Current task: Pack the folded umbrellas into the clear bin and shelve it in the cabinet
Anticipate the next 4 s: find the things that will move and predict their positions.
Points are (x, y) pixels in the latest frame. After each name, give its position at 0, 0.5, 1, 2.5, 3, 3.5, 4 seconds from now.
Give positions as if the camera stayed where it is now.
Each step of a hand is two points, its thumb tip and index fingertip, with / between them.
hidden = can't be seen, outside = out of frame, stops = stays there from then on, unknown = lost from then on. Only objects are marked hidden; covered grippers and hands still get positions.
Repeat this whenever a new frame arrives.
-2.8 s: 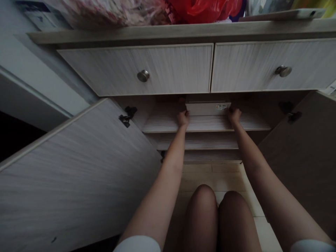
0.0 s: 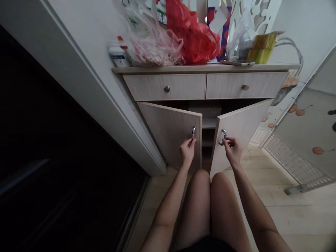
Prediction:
right cabinet door: (239, 133) (235, 130) (234, 128) (235, 129) (235, 129) (234, 129) (237, 131)
left hand: (195, 139)/(195, 138) (200, 130)/(200, 130) (201, 125)/(201, 124) (190, 128)/(188, 119) (193, 132)/(191, 123) (201, 122)/(202, 122) (197, 135)/(198, 135)
right hand: (224, 139)/(225, 140) (212, 125)/(214, 128) (210, 120)/(211, 122) (222, 137)/(222, 120) (220, 135)/(220, 121) (208, 118)/(209, 120) (216, 132)/(218, 133)

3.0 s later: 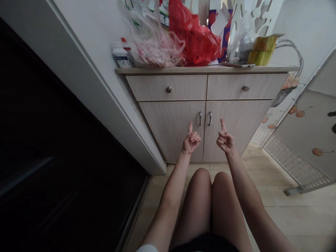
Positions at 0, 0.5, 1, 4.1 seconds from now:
left cabinet door: (175, 131) (175, 130) (175, 135) (113, 158)
right cabinet door: (235, 130) (234, 129) (237, 132) (275, 147)
left hand: (194, 132)/(191, 123) (202, 123)/(202, 122) (198, 135)/(199, 136) (181, 118)/(182, 114)
right hand: (220, 135)/(220, 121) (208, 118)/(209, 121) (217, 132)/(218, 133) (208, 113)/(206, 114)

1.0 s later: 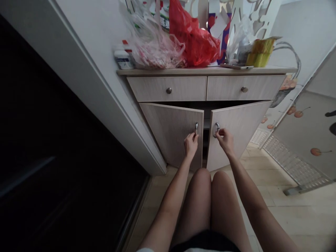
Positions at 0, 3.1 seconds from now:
left cabinet door: (175, 135) (113, 158)
right cabinet door: (236, 132) (273, 146)
left hand: (197, 135)/(198, 135) (181, 118)/(181, 114)
right hand: (216, 132)/(217, 133) (207, 113)/(205, 114)

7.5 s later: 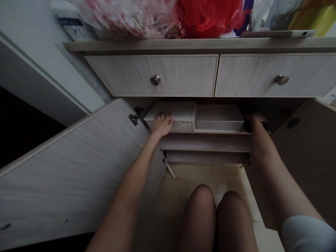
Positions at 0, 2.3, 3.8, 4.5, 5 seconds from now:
white box with label: (172, 116) (169, 122) stops
left cabinet door: (87, 178) (114, 178) (170, 137) stops
right cabinet door: (307, 161) hidden (256, 143) stops
left hand: (172, 119)/(170, 113) (61, 236)/(71, 220) (205, 133)/(205, 132) (206, 128)/(206, 127) (205, 129)/(205, 126)

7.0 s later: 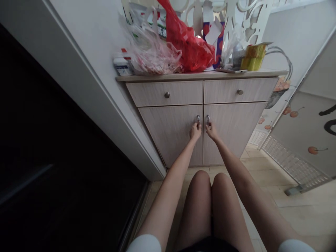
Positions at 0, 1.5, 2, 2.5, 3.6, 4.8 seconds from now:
left cabinet door: (174, 134) (150, 154) (128, 160) (119, 159) stops
right cabinet door: (232, 132) (272, 152) (282, 152) (283, 149) stops
clear plastic bin: hidden (210, 120) (210, 120) (210, 120) (214, 123) (212, 163)
left hand: (200, 125)/(200, 124) (141, 179)/(140, 177) (104, 185)/(102, 188) (152, 159)/(150, 157) (199, 129)/(200, 131) unknown
right hand: (205, 122)/(205, 123) (289, 171)/(290, 174) (321, 175)/(323, 181) (278, 143)/(276, 142) (233, 127)/(233, 128) (233, 168)/(232, 165)

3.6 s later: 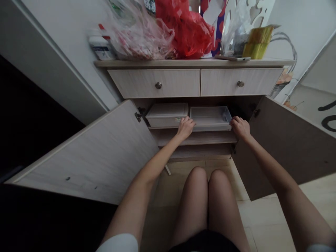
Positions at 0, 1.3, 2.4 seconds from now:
clear plastic bin: (211, 118) (208, 160) (209, 161)
black folded umbrella: (235, 112) (235, 112) (224, 112)
right hand: (231, 123)/(231, 124) (230, 166)/(229, 162) (230, 115)/(230, 114)

